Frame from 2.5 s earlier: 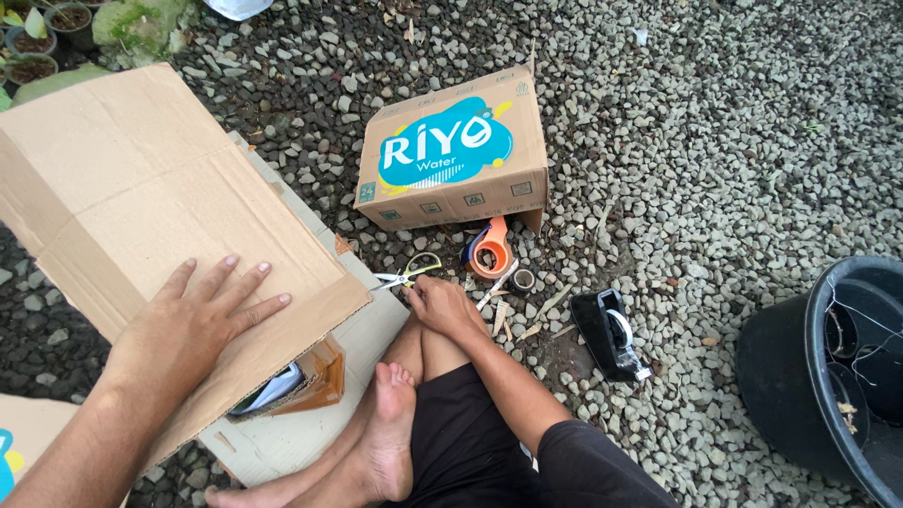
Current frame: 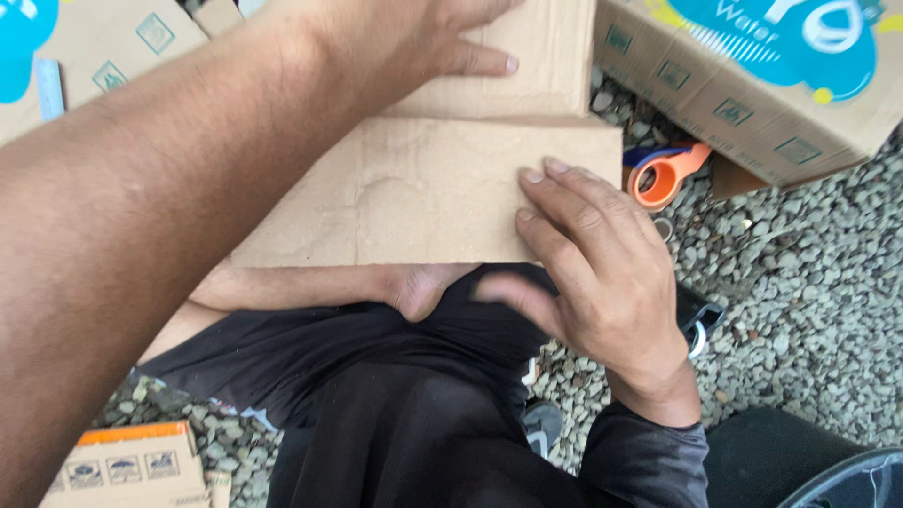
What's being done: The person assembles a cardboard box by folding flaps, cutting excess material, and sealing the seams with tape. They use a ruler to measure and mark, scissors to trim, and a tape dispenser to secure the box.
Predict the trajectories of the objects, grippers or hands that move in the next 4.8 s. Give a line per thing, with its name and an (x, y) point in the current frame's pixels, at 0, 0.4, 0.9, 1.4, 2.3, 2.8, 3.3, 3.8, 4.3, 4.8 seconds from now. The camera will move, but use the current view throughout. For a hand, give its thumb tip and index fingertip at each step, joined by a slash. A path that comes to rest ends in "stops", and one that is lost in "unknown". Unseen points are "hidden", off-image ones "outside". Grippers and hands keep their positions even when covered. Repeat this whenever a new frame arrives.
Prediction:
creased brown cardboard sheet with end flap: (423, 85) (410, 57) outside outside outside outside (250, 18) (297, 11) outside (267, 24)
cardboard box wrapped in brown tape: hidden hidden hidden hidden (354, 122) (372, 95) (422, 133) (444, 115) (271, 139) (272, 146)
left hand: (330, 83)/(515, 55) (356, 64)/(503, 52) (341, 49)/(500, 52) (321, 58)/(483, 34) (379, 82)/outside (424, 61)/outside (436, 120)/outside (451, 63)/outside (495, 29)/outside (261, 131)/outside
right hand: (493, 284)/(530, 220) (522, 220)/(546, 137) (518, 219)/(526, 115) (514, 215)/(520, 108) (605, 143)/(647, 71) (530, 184)/(557, 147) (446, 130)/(490, 78) (401, 255)/(412, 222) (316, 110)/outside (332, 119)/outside

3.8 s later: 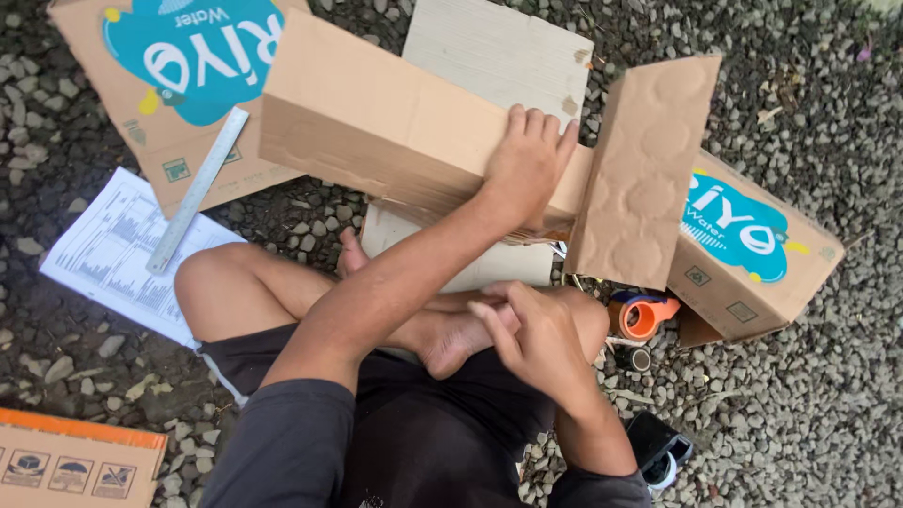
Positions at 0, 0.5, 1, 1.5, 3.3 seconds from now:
cardboard box wrapped in brown tape: (529, 234) (416, 217) (433, 220) (442, 215) (455, 211)
left hand: (537, 208)/(570, 119) (568, 198)/(580, 165) (420, 210)/(456, 95) (412, 199)/(455, 89) (440, 195)/(465, 93)
right hand: (489, 311)/(502, 291) (465, 208)/(495, 100) (463, 216)/(483, 93) (462, 219)/(485, 91) (493, 207)/(509, 107)

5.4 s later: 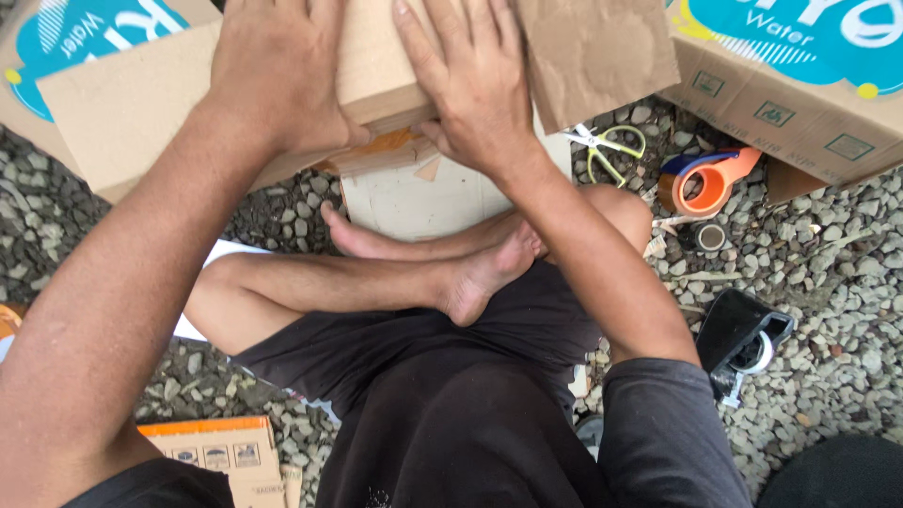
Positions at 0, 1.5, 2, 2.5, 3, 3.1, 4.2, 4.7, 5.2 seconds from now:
creased brown cardboard sheet with end flap: (360, 71) (380, 102) (385, 100) (388, 102) (395, 125) (394, 121) (396, 125) (388, 121) (377, 136)
orange and blue packing tape dispenser: (704, 181) (753, 201) (728, 310) (488, 157) (518, 109) (507, 141) (472, 96) (498, 97) (572, 208)
cardboard box wrapped in brown tape: (384, 147) (441, 162) (449, 157) hidden hidden hidden hidden hidden hidden
left hand: (359, 130)/outside (398, 174)/(366, 14) (414, 181)/(380, 6) (428, 173)/(387, 14) (418, 190)/(392, 40) (430, 182)/(391, 34) outside/(424, 17) (418, 22)/(437, 17) (411, 98)/(426, 60)
right hand: (423, 129)/(404, 7) (737, 195)/(755, 185) (706, 348)/(726, 306) (467, 222)/(498, 155) (493, 183)/(524, 133) (482, 214)/(512, 150) (452, 144)/(481, 108) (485, 173)/(509, 114) (622, 269)/(612, 119)

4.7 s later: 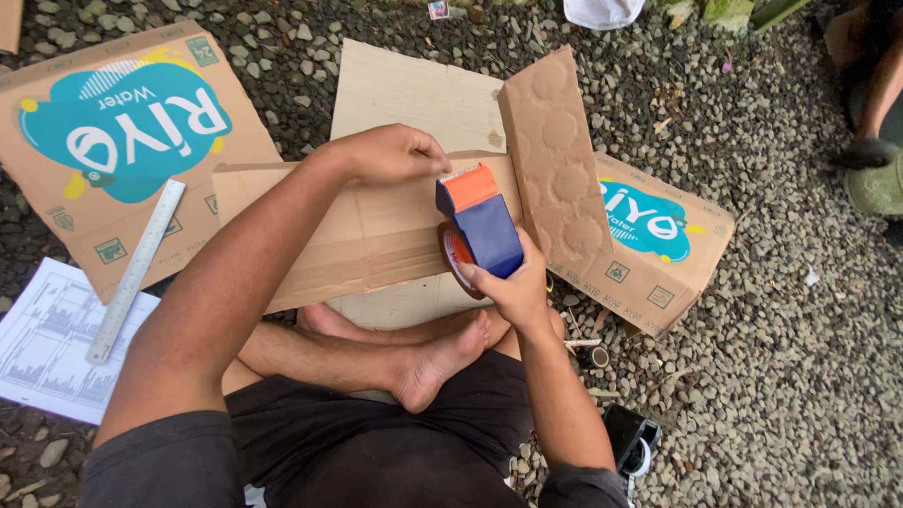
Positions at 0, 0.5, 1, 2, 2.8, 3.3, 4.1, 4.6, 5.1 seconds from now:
orange and blue packing tape dispenser: (478, 226) (518, 307) (516, 314) (485, 378) (483, 397) (467, 423) (502, 392) (497, 389) (486, 383)
left hand: (438, 173)/(444, 174) (427, 213)/(441, 194) (447, 216)/(451, 195) (451, 354)/(466, 362) (451, 384)/(454, 395) (425, 421)/(433, 425) (481, 469)/(501, 425) (485, 440)/(495, 424) (472, 395)/(463, 387)
right hand: (468, 269)/(485, 237) (557, 344)/(544, 253) (553, 359)/(532, 266) (480, 416)/(513, 390) (487, 433)/(512, 411) (477, 462)/(505, 432) (498, 383)/(516, 379) (505, 385)/(511, 385) (478, 392)/(503, 383)

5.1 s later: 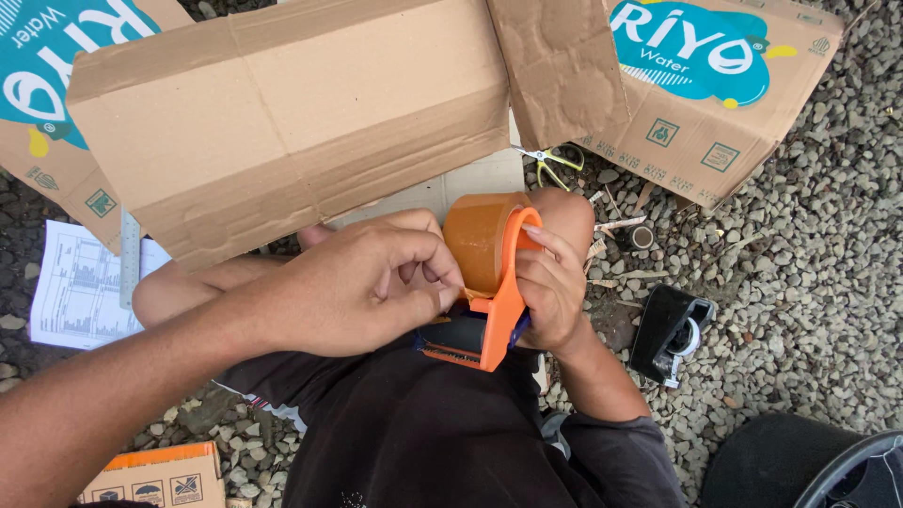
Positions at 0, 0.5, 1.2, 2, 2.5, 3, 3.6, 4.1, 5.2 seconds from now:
creased brown cardboard sheet with end flap: (327, 106) (327, 106) (327, 106) (327, 106) (327, 106) (327, 106) (327, 106) (342, 146) (246, 69)
orange and blue packing tape dispenser: (485, 282) (480, 282) (484, 260) (480, 154) (412, 40) (413, 38) (400, 49) (399, 55) (398, 67)
left hand: (449, 305)/(442, 296) (438, 319)/(442, 301) (442, 196)/(434, 186) unknown
right hand: (478, 293)/(504, 281) (469, 295)/(504, 280) (474, 293)/(515, 262) (461, 225)/(505, 178) (388, 58)/outside (390, 32)/outside (380, 34)/(446, 5) (379, 43)/(438, 9) (384, 61)/(445, 20)

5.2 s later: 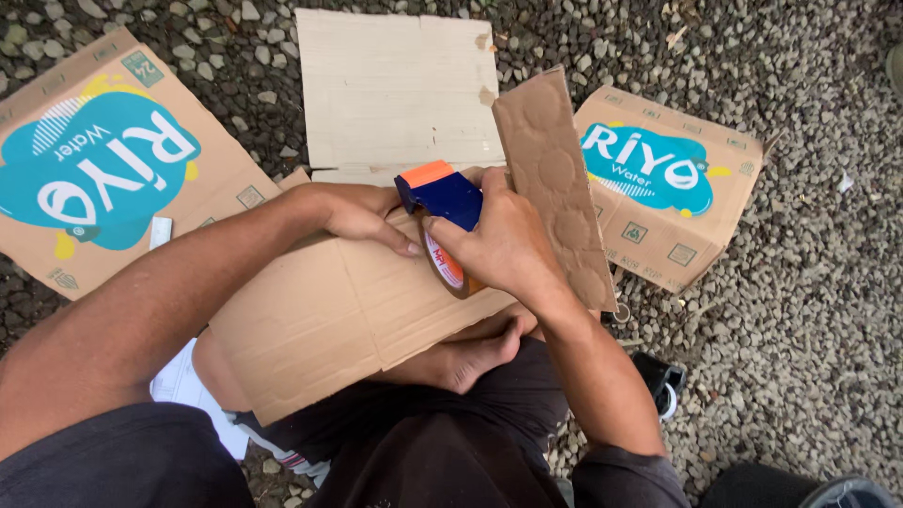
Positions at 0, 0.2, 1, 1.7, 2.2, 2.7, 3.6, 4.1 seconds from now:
creased brown cardboard sheet with end flap: (388, 294) (387, 289) (421, 293) (415, 304) (415, 351) (428, 346) (434, 337) hidden
orange and blue packing tape dispenser: (442, 222) (447, 228) (442, 210) (442, 204) (448, 217) (448, 252) (449, 306) (431, 251)
left hand: (417, 258)/(423, 211) (417, 256)/(425, 214) (416, 316)/(388, 189) (404, 284)/(384, 178) (404, 286)/(382, 179) (408, 267)/(378, 183) (427, 267)/(375, 200) unknown
right hand: (434, 222)/(476, 184) (438, 236)/(482, 197) (429, 209)/(475, 177) (423, 192)/(455, 166) (417, 192)/(438, 187) unknown

